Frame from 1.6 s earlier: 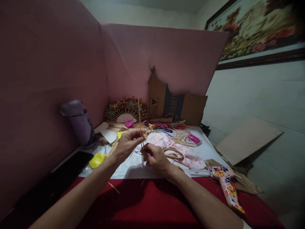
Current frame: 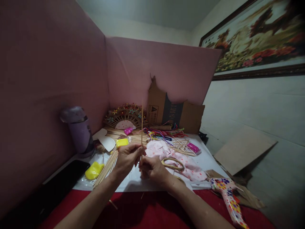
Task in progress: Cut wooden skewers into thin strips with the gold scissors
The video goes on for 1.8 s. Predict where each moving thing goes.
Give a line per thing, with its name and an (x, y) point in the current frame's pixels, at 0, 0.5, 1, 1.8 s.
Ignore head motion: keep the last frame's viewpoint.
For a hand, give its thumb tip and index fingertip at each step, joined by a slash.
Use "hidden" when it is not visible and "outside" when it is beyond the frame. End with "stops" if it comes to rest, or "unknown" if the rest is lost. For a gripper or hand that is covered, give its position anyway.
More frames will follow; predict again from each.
short wooden skewer piece: (142, 163) (141, 162) (140, 164) (132, 177)
long wooden skewer: (142, 140) (143, 134) (143, 139) (135, 150)
gold-handled scissors: (163, 165) (163, 165) (156, 168) (171, 157)
left hand: (145, 148)/(145, 151) (145, 148)/(145, 152) (144, 150)/(145, 156) (140, 149)/(139, 154)
right hand: (141, 168)/(142, 171) (146, 165)/(143, 163) (167, 174)/(164, 167) (171, 169)/(170, 163)

